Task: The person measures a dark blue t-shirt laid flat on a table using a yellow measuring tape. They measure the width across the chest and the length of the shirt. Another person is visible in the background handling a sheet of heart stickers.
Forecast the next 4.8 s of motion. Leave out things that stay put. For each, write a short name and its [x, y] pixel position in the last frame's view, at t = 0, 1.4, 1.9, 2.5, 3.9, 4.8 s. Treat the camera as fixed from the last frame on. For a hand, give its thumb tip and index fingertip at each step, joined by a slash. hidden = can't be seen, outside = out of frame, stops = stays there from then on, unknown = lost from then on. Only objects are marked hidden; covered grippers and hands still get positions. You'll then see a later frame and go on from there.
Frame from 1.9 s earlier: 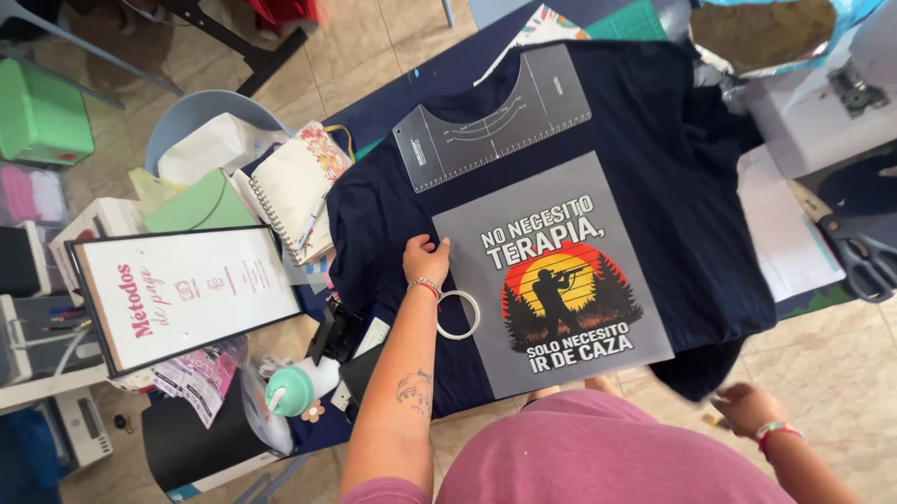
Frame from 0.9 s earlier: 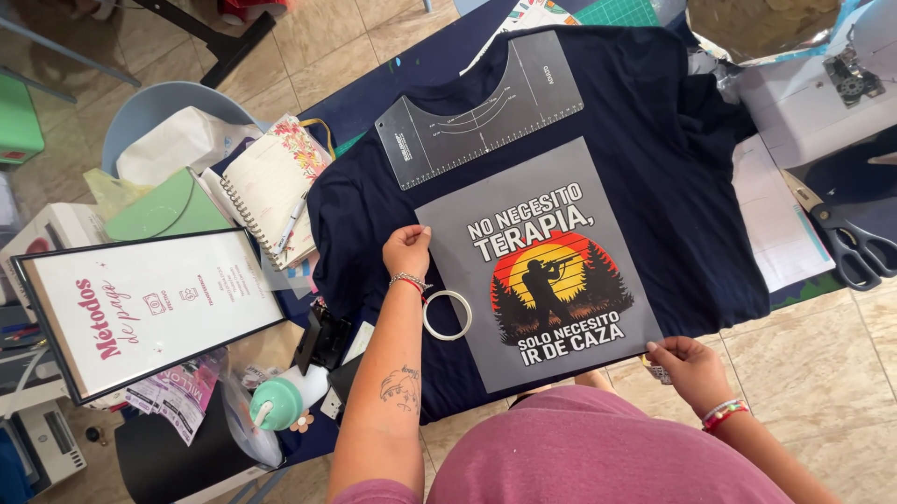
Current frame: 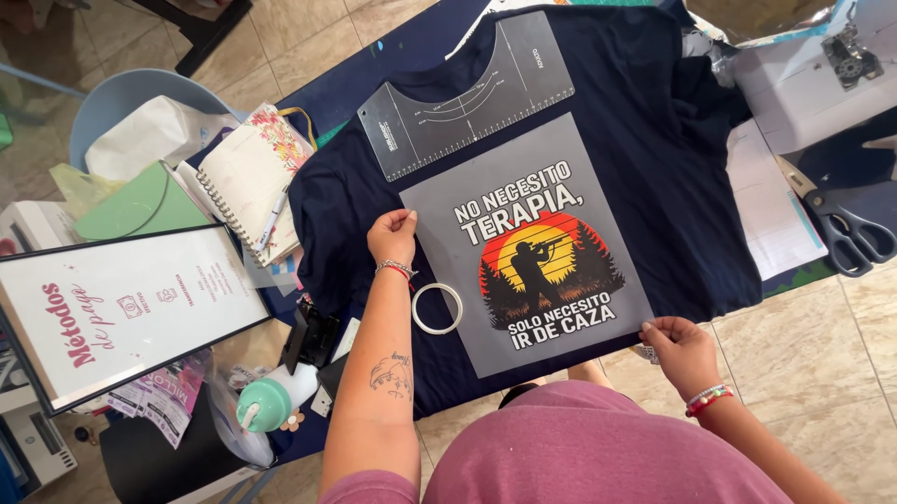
yellow and white measuring tape: [646, 351] [650, 350] [671, 366] [552, 369] [494, 346] [472, 323]
left hand: [414, 214]/[409, 212] [414, 211]/[409, 212] [462, 259]/[464, 252] [529, 377]/[534, 379] [435, 335]/[430, 314] [393, 356]/[395, 350]
right hand: [641, 328]/[643, 326] [646, 319]/[646, 324] [660, 331]/[656, 347] [566, 377]/[563, 357] [567, 353]/[568, 347] [532, 297]/[548, 294]

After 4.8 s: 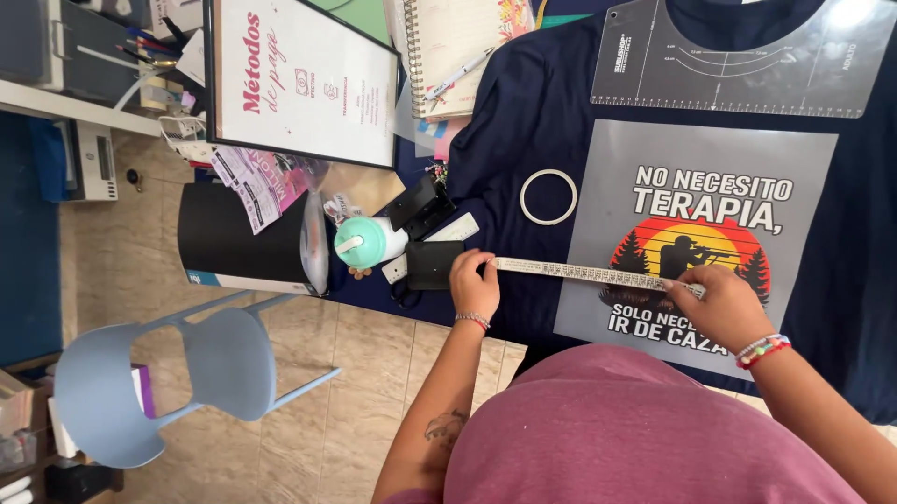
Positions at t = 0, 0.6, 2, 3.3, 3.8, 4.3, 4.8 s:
left hand: [490, 261]/[493, 257] [489, 245]/[491, 242] [483, 268]/[489, 259] [483, 238]/[483, 233] [481, 239]/[471, 239] [472, 243]/[472, 240] [500, 239]/[484, 231]
right hand: [668, 285]/[679, 291] [659, 284]/[668, 295] [672, 308]/[676, 304] [649, 307]/[665, 303] stops

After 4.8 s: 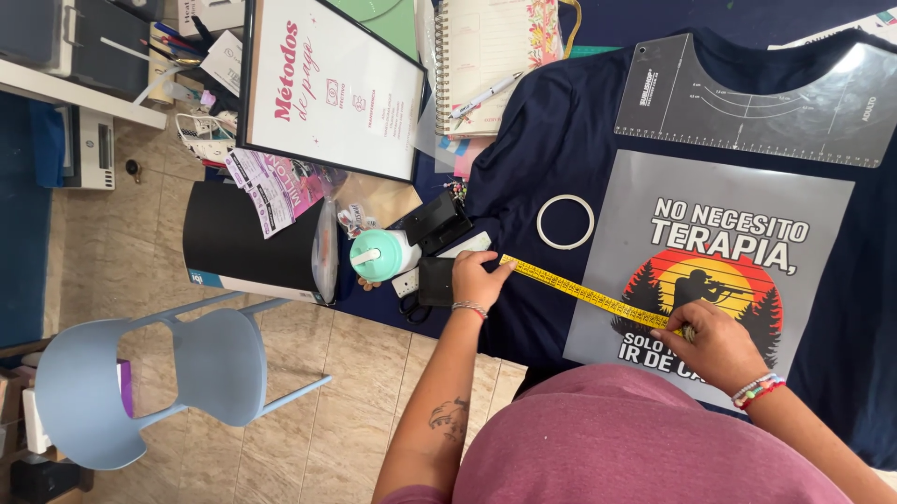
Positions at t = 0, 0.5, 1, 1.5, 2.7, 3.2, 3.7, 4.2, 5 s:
yellow and white measuring tape: [584, 294] [589, 284] [574, 281] [566, 278] [563, 276] [561, 277] [562, 277] [566, 281] [559, 275]
left hand: [513, 263]/[496, 253] [501, 256]/[495, 257] [492, 258]/[482, 255] [489, 256]/[480, 251] [481, 255]/[476, 250] [476, 256]/[472, 251] stops
right hand: [656, 336]/[673, 335] [653, 333]/[672, 331] [651, 316]/[656, 305] [643, 310]/[647, 300] [645, 309]/[648, 298] [647, 310]/[646, 299] [646, 310]/[647, 300] [645, 315]/[647, 301] [636, 304]/[638, 291]

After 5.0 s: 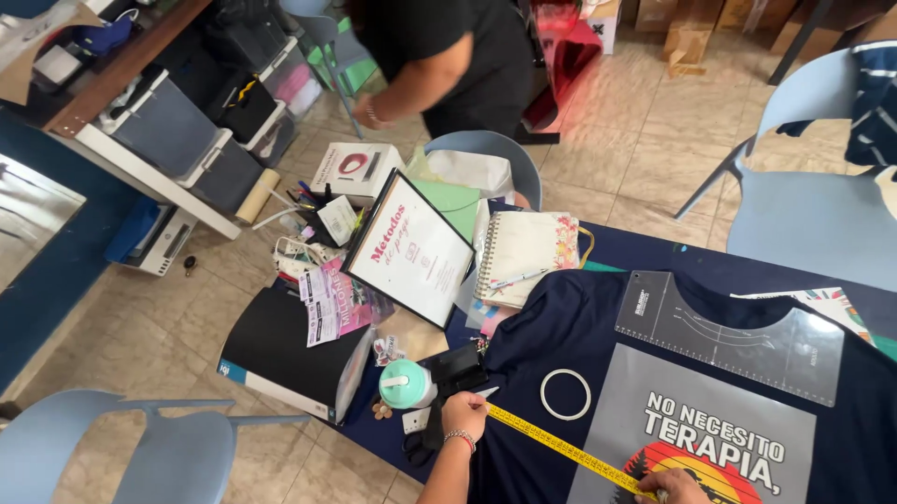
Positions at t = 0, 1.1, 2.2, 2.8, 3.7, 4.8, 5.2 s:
yellow and white measuring tape: [563, 448] [566, 452] [567, 454] stops
left hand: [486, 406]/[486, 403] [490, 413]/[479, 404] [490, 414]/[479, 405] [490, 412]/[484, 404] [490, 418]/[490, 414] [499, 426]/[495, 418] [496, 416]/[488, 408]
right hand: [637, 499]/[639, 486] outside/[649, 493] outside/[652, 496] outside/[652, 497] outside/[646, 495] outside/[653, 500] outside/[652, 498]

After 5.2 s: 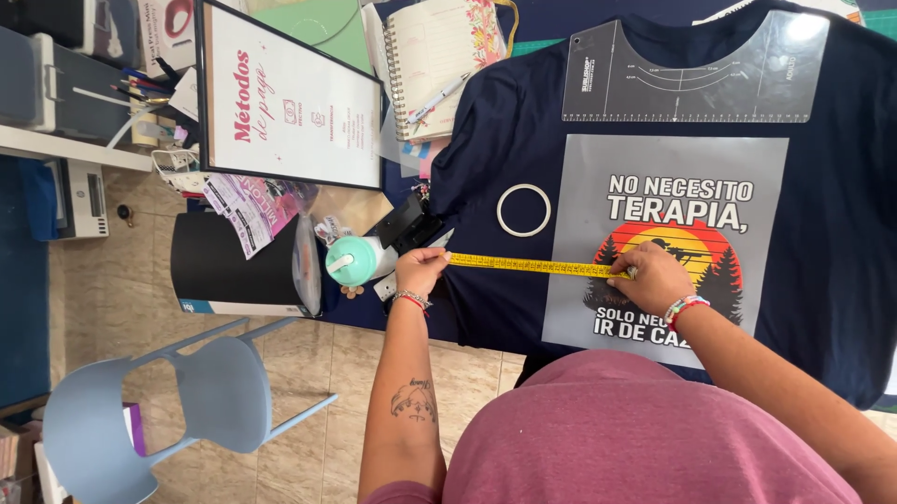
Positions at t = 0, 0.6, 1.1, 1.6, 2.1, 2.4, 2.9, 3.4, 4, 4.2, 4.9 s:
right hand: [613, 283]/[613, 273] [613, 285]/[614, 274] [612, 284]/[615, 273] [613, 285]/[614, 275] [613, 286]/[614, 276] [610, 285]/[613, 276] [621, 269]/[610, 275] [615, 263]/[620, 270] [612, 287]/[614, 278] stops

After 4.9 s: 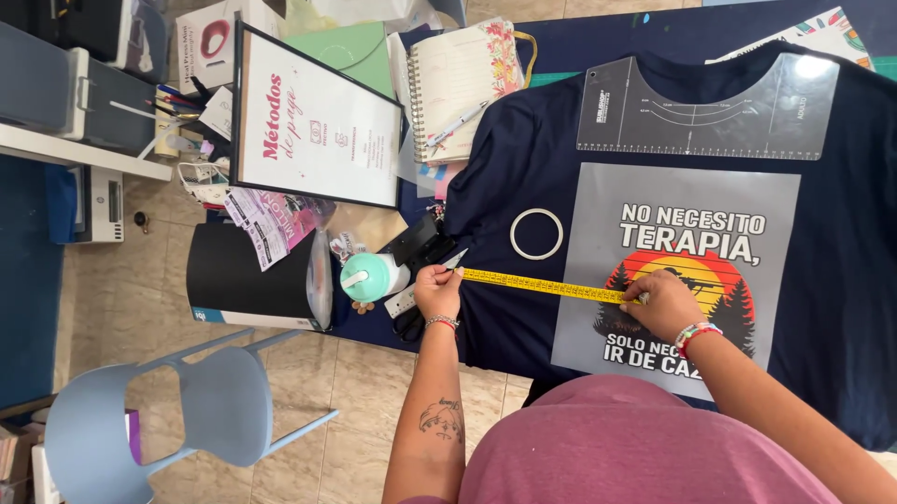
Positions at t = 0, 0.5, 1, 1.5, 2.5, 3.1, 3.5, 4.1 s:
yellow and white measuring tape: [544, 286] [543, 285] [544, 284] [533, 285] [778, 331] [795, 350] [825, 358] [887, 351]
left hand: [461, 270]/[444, 268] [460, 269]/[445, 268] [461, 269]/[445, 267] [453, 270]/[447, 267] [660, 323]/[658, 315] [685, 342]/[684, 334] [702, 343]/[698, 333] [753, 320]/[745, 316]
right hand: [625, 308]/[627, 299] [623, 309]/[626, 299] [623, 308]/[626, 300] [616, 311]/[617, 302] [886, 362]/outside outside outside outside

